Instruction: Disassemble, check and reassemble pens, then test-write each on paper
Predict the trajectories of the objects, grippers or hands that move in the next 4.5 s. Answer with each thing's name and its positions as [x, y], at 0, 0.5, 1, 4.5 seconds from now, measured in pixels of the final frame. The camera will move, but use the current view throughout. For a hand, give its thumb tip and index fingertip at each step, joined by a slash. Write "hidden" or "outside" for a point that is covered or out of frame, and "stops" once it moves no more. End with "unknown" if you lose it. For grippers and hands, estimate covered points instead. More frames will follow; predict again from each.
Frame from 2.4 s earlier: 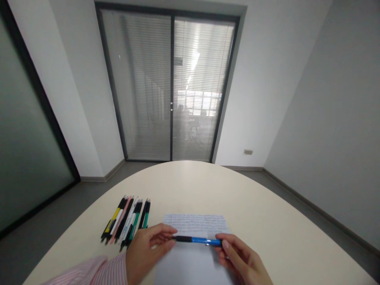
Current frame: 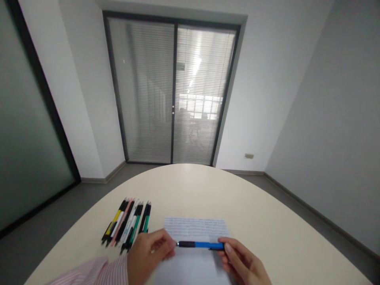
blue pen with black grip: [201, 245] [202, 245] [204, 241] [227, 268]
small metal pen tip cone: [176, 244] [176, 242] [170, 234] [172, 244]
left hand: [174, 241]/[173, 251] [172, 245]/[170, 247] [167, 239]/[166, 237] [175, 248]/[172, 262]

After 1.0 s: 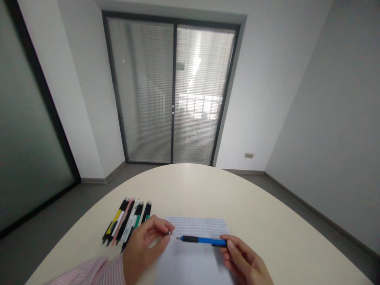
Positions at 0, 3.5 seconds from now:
blue pen with black grip: [204, 240] [227, 267]
small metal pen tip cone: [170, 233] [172, 243]
left hand: [167, 238]/[166, 236] [175, 247]/[172, 261]
right hand: [227, 241]/[222, 238] [227, 267]/[207, 243]

